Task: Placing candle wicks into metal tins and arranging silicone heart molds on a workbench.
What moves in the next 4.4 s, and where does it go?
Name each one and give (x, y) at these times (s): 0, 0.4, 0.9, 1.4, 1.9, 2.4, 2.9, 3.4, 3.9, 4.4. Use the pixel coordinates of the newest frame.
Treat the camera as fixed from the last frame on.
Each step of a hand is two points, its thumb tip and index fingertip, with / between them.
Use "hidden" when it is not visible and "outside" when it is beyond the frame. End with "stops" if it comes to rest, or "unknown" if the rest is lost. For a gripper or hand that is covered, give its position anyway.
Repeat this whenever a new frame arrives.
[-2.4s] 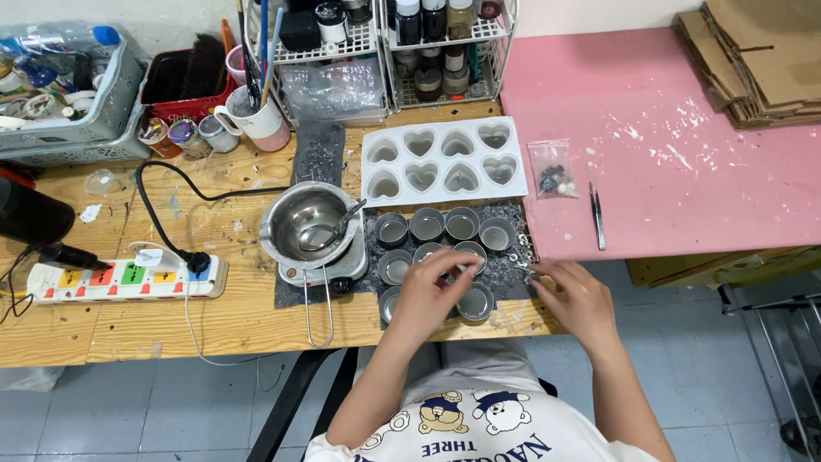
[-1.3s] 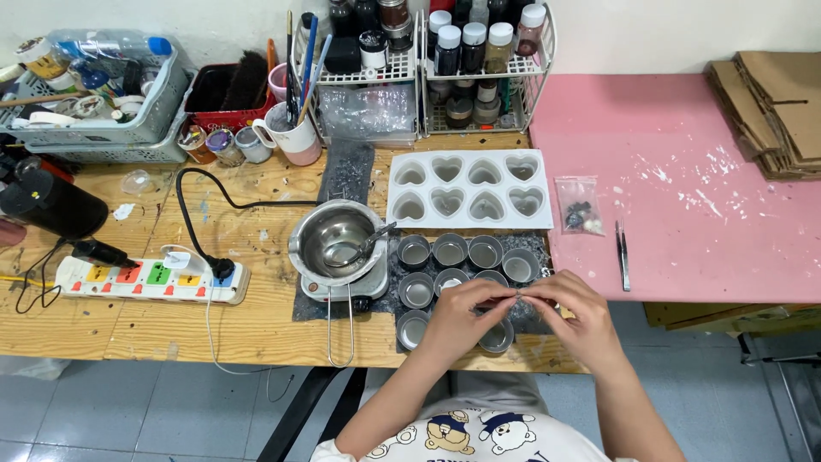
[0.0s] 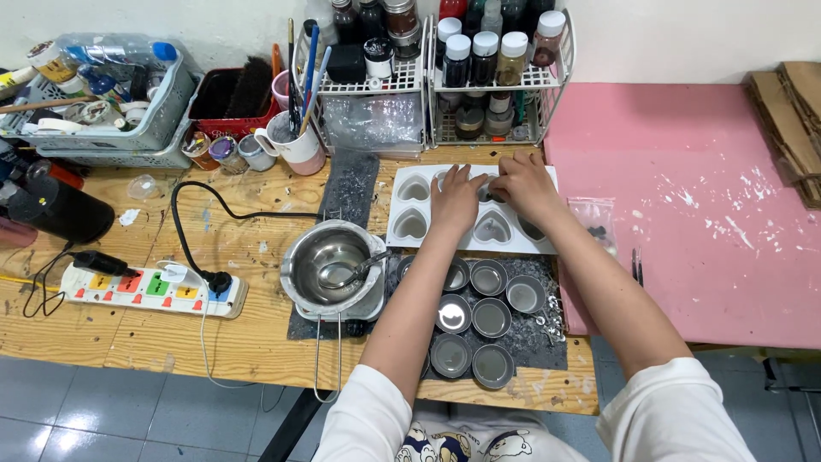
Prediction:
short candle wick with metal tab: hidden hidden hidden hidden hidden hidden (560, 275) (570, 273) (564, 285) (537, 286)
left hand: (470, 193)/(485, 176) (470, 195)/(484, 177) (477, 202)/(485, 183) (487, 211)/(490, 189) (523, 247)/(537, 224) (541, 271)/(549, 264) (539, 275)/(549, 270) (548, 279)/(551, 270) (558, 293)/(557, 277) (535, 294)/(530, 280)
right hand: (495, 194)/(495, 191) (494, 191)/(493, 188) (502, 188)/(501, 179) (571, 261)/(568, 250) (559, 289)/(562, 284) (563, 283)/(564, 276) (566, 282)/(569, 274) (582, 274)/(584, 265) (577, 289)/(578, 281) (553, 294)/(553, 279)

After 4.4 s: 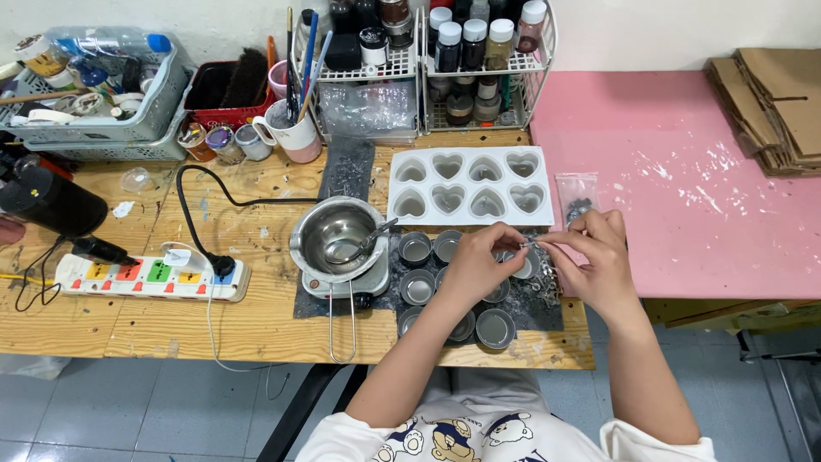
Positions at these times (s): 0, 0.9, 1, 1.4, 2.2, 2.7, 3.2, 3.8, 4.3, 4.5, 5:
short candle wick with metal tab: (529, 243) (475, 171) (462, 165) (444, 163) (440, 166) (439, 167) (439, 166) (445, 160) stops
short candle wick with metal tab: hidden hidden hidden hidden hidden hidden hidden hidden (543, 288) (542, 287) (525, 312)
left hand: (526, 253)/(521, 242) (472, 222)/(454, 201) (462, 209)/(444, 186) (464, 205)/(457, 181) (465, 204)/(458, 180) (466, 205)/(458, 182) (466, 205)/(458, 182) (502, 240)/(503, 214) (526, 309)/(526, 296) (533, 312)/(531, 295) (521, 310)/(527, 303)
right hand: (543, 250)/(542, 235) (483, 176)/(488, 170) (466, 164)/(469, 159) (448, 162)/(448, 159) (445, 168)/(444, 167) (444, 168)/(444, 167) (444, 170)/(444, 167) (563, 204)/(565, 197) (546, 300)/(552, 287) (546, 300)/(546, 291) (528, 323)/(534, 315)

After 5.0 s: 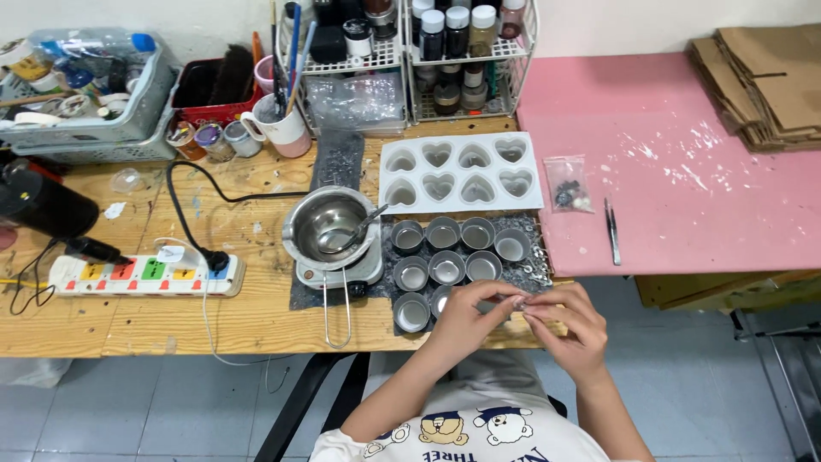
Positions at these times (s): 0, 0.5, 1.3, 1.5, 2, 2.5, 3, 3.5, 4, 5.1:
short candle wick with metal tab: (521, 304) (484, 296) (469, 191) (436, 172) (401, 161) (395, 158) stops
left hand: (517, 303)/(522, 295) (481, 306)/(479, 294) (486, 245)/(451, 208) (477, 230)/(445, 202) (471, 233)/(436, 209) (469, 233)/(433, 208) (471, 234)/(436, 210) (472, 235)/(437, 211) (473, 234)/(438, 209) (515, 309)/(514, 281)
right hand: (524, 315)/(530, 307) (492, 309)/(491, 291) (483, 194)/(482, 184) (448, 170)/(451, 164) (410, 161)/(412, 155) (402, 158)/(401, 153) (401, 159)/(399, 153) (403, 158)/(402, 152) (409, 158)/(407, 153) (551, 285)/(552, 268)

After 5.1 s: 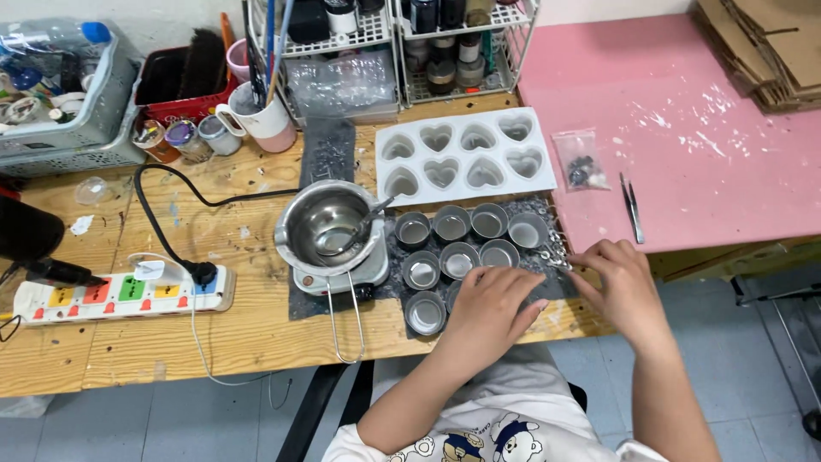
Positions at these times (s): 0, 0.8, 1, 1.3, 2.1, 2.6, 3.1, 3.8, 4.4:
short candle wick with metal tab: hidden hidden hidden hidden (571, 271) (559, 293) (528, 288) (519, 275) (506, 271)
left hand: (544, 309)/(540, 279) (562, 312)/(556, 293) (556, 307)/(548, 284) (543, 293)/(538, 275) (546, 292)/(541, 265) (548, 304)/(556, 284) (517, 304)/(518, 285) (505, 287)/(508, 271) (493, 283)/(496, 269)
right hand: (572, 277)/(572, 259) (557, 274)/(560, 265) (559, 271)/(565, 264) (559, 272)/(567, 266) (574, 276)/(579, 273) (564, 301)/(566, 297) (540, 296)/(538, 282) (534, 280)/(531, 265) (520, 271)/(516, 259)

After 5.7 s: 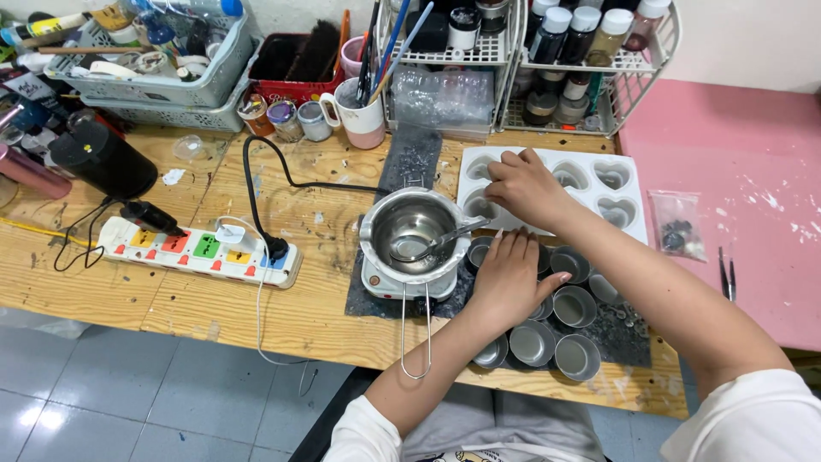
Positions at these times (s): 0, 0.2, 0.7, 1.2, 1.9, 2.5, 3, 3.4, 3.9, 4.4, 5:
left hand: (567, 278)/(528, 233) (563, 275)/(525, 232) (560, 273)/(525, 232) (560, 275)/(525, 232) (558, 276)/(526, 233) (559, 275)/(528, 233) (559, 277)/(528, 231) (567, 294)/(553, 247) (572, 344)/(574, 306) (570, 391)/(568, 380) (613, 432)/(611, 427)
right hand: (493, 201)/(493, 198) (491, 202)/(488, 197) (488, 204)/(485, 200) (486, 207)/(482, 200) (485, 205)/(484, 200) (486, 204)/(483, 199) (489, 204)/(486, 198) (587, 201)/(590, 193) (645, 317)/(646, 307) (621, 322)/(632, 308) (621, 318)/(633, 301)

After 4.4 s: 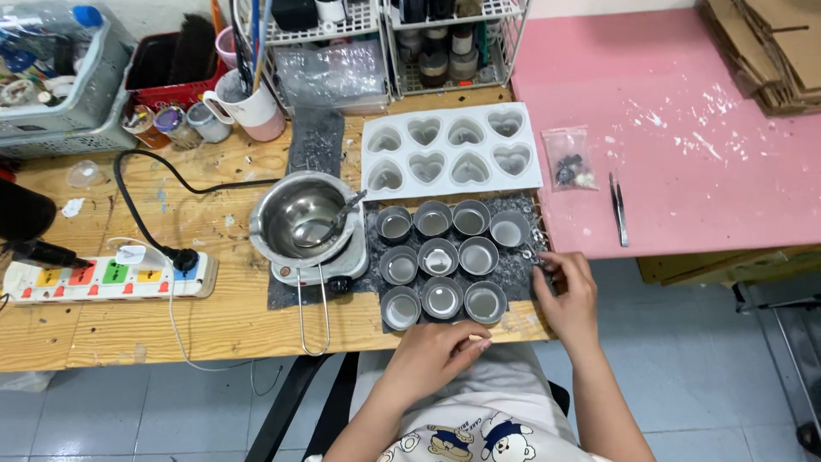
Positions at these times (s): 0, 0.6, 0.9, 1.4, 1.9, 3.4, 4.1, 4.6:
short candle wick with metal tab: hidden (536, 254) (535, 255) (542, 265) (519, 320) (510, 233) stops
left hand: (486, 347)/(485, 337) (532, 375)/(535, 370) (530, 373)/(533, 365) (526, 365)/(536, 347) (509, 333)/(513, 314) (532, 296)/(513, 250) stops
right hand: (536, 270)/(542, 254) (536, 266)/(543, 247) (537, 264)/(539, 252) (540, 273)/(541, 263) (528, 327)/(526, 317) (523, 238)/(519, 230) stops

